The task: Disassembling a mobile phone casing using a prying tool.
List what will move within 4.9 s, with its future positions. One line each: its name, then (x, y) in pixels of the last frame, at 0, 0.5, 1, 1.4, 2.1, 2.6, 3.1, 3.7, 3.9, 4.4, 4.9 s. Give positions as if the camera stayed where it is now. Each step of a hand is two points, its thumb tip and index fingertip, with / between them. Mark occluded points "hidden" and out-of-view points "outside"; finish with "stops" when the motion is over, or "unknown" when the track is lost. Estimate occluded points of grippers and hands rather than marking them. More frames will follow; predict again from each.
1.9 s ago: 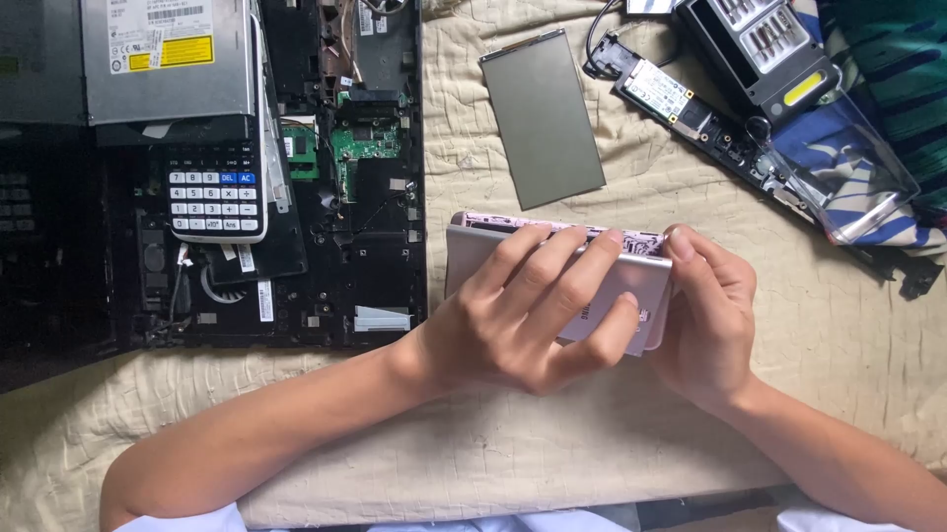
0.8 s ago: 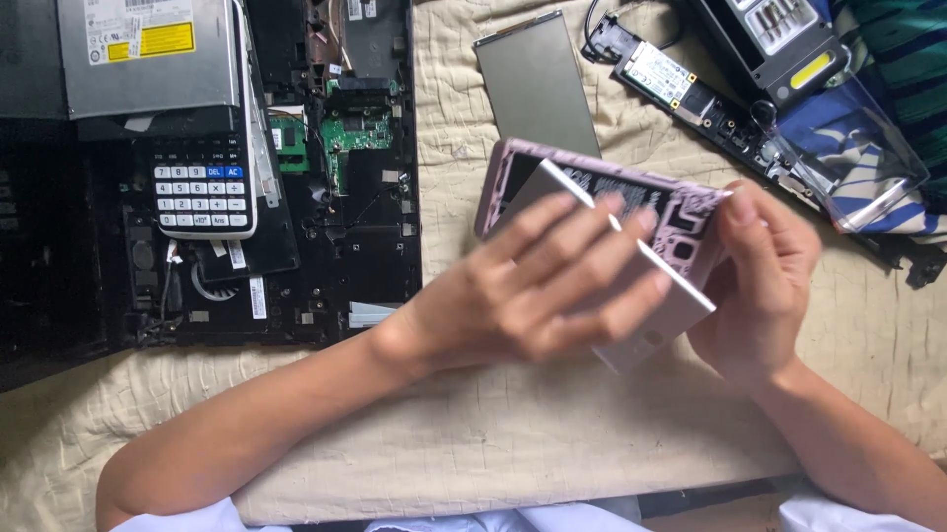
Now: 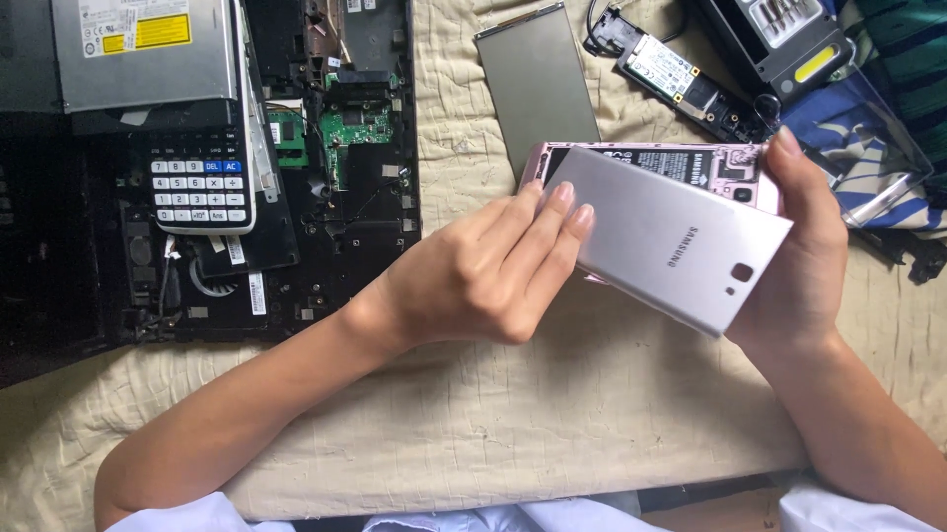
pink Samsung phone body: (651, 177) (656, 179) (641, 187) (722, 193) (634, 197) (629, 198) (640, 238) (642, 214) (642, 220) (641, 224) (643, 234)
pink Samsung back cover: (663, 239) (672, 245) (668, 262) (709, 268) (615, 118) (611, 120) (594, 153) (548, 179) (556, 184) (550, 196) (550, 196)
left hand: (569, 224)/(581, 212) (567, 231)/(569, 220) (564, 260)/(576, 248) (563, 277)/(563, 247) (548, 199)/(550, 209) (540, 188)/(547, 185) (533, 187)/(546, 161) (519, 199)/(520, 137) (519, 204)/(521, 151) (558, 227)/(548, 192) (557, 231)/(508, 295)
right hand: (776, 138)/(733, 163) (784, 151)/(743, 172) (750, 171)/(705, 174) (869, 190)/(808, 225) (724, 167)/(729, 134) (713, 174)/(737, 87) (729, 180)/(721, 139) (735, 167)/(730, 112) (729, 172)/(724, 116) (730, 167)/(719, 115) (739, 172)/(724, 123)

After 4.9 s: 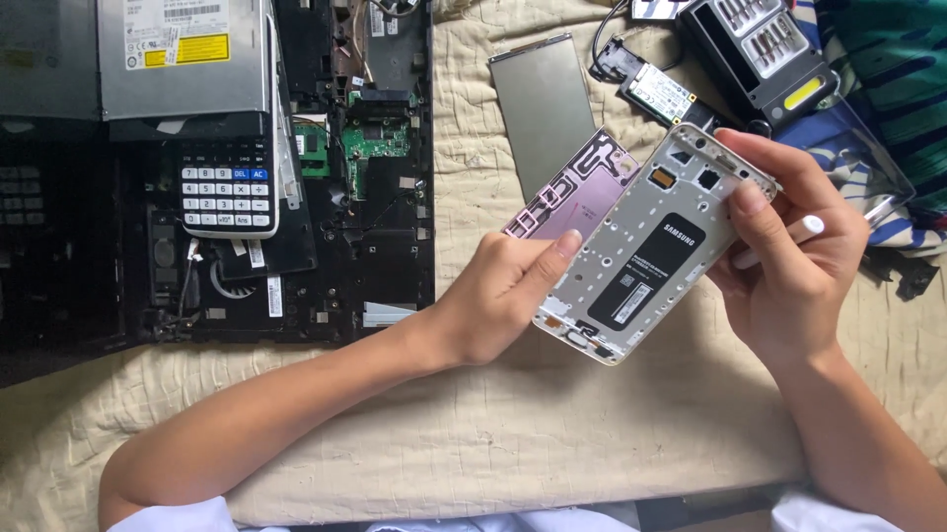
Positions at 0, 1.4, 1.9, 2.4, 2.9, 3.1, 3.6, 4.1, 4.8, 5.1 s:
pink Samsung phone body: (653, 245) (628, 259) (626, 260) (625, 263) (624, 264) (624, 264) (623, 265) (617, 270) stops
white-handled prying tool: (795, 235) (764, 237) (756, 237) (752, 237) (749, 237) (749, 237) (746, 238) (740, 244) stops
left hand: (574, 240)/(525, 300) (569, 241)/(522, 297) (579, 254)/(536, 309) (585, 260)/(539, 310) (586, 260)/(537, 312) (584, 260)/(533, 311) (586, 262)/(528, 309) (586, 263)/(529, 308) (592, 270)/(542, 310) (591, 272)/(536, 313)
right hand: (740, 190)/(726, 146) (703, 197)/(684, 164) (698, 196)/(678, 165) (690, 199)/(671, 168) (686, 198)/(669, 168) (688, 198)/(665, 170) (686, 198)/(666, 173) (679, 204)/(659, 178) stops

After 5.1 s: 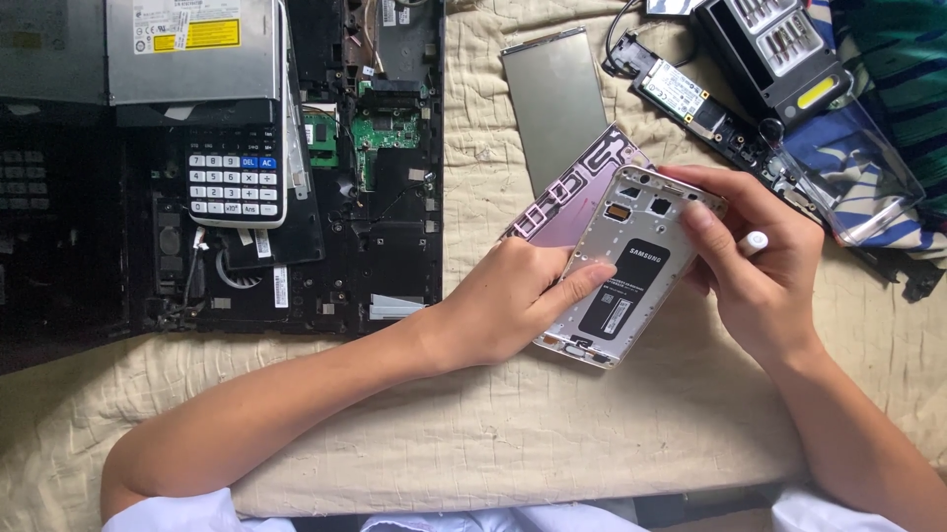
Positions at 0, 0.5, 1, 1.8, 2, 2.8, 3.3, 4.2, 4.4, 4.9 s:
pink Samsung phone body: (629, 269) (628, 269) (627, 269) (526, 138) (527, 123) (542, 301) (574, 228) (631, 232) (609, 181) (605, 185)
white-handled prying tool: (750, 244) (749, 244) (747, 244) (671, 259) (670, 260) (667, 261) (670, 257) (766, 187) (762, 200) (747, 212)
left hand: (604, 268)/(547, 309) (603, 266)/(551, 306) (603, 266)/(550, 305) (558, 193)/(558, 187) (573, 217)/(554, 182) (582, 249)/(551, 266) (558, 268)/(566, 142) (556, 203)/(539, 129) (518, 162)/(498, 116) (509, 157)/(508, 128)
right hand: (689, 206)/(669, 178) (689, 204)/(669, 177) (686, 205)/(667, 178) (626, 261)/(608, 218) (623, 259)/(607, 222) (623, 260)/(598, 244) (612, 268)/(603, 177) (717, 183)/(698, 137) (703, 196)/(700, 131) (680, 209)/(670, 176)

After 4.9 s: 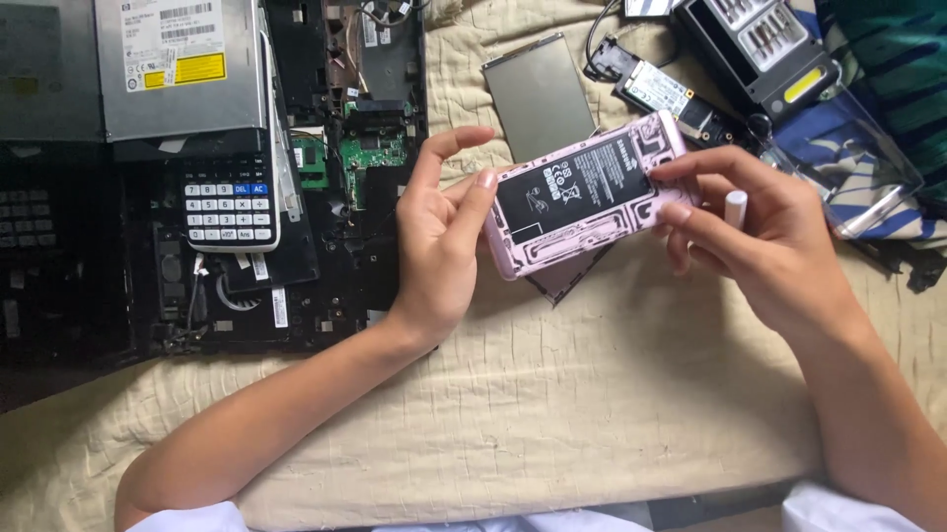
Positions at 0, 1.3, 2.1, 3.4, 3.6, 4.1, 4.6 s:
white-handled prying tool: (734, 214) (708, 215) (701, 219) stops
left hand: (491, 174)/(488, 144) (492, 177)/(500, 159) stops
right hand: (667, 214)/(656, 181) (648, 216)/(644, 201) (644, 222)/(643, 204) stops

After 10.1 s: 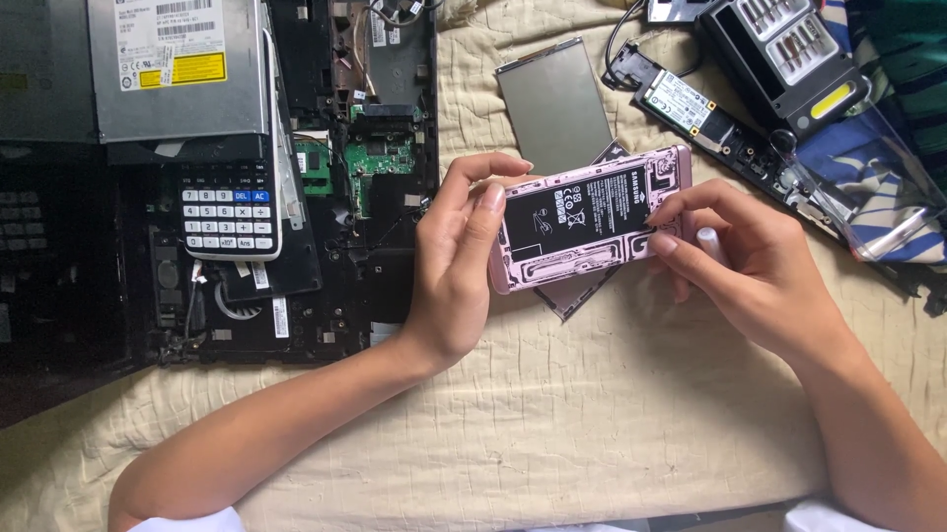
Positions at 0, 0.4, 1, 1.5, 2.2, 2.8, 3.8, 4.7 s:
pink Samsung phone body: (589, 219) (591, 217) (590, 218) (590, 218) (589, 218) (590, 219) (592, 220) (645, 243)
white-handled prying tool: (707, 244) (709, 243) (708, 244) (708, 244) (707, 244) (708, 244) (709, 244) (757, 243)
left hand: (498, 191)/(526, 177) (498, 191)/(526, 178) (498, 191)/(525, 178) (498, 192)/(525, 179) (498, 191)/(526, 178) (499, 195)/(524, 178) (500, 196)/(525, 178) (597, 288)/(583, 176)
right hand: (655, 248)/(656, 226) (655, 247)/(655, 225) (654, 246)/(655, 225) (654, 248)/(655, 226) (655, 248)/(656, 226) (655, 247)/(655, 228) (655, 245)/(656, 226) (711, 243)/(719, 154)

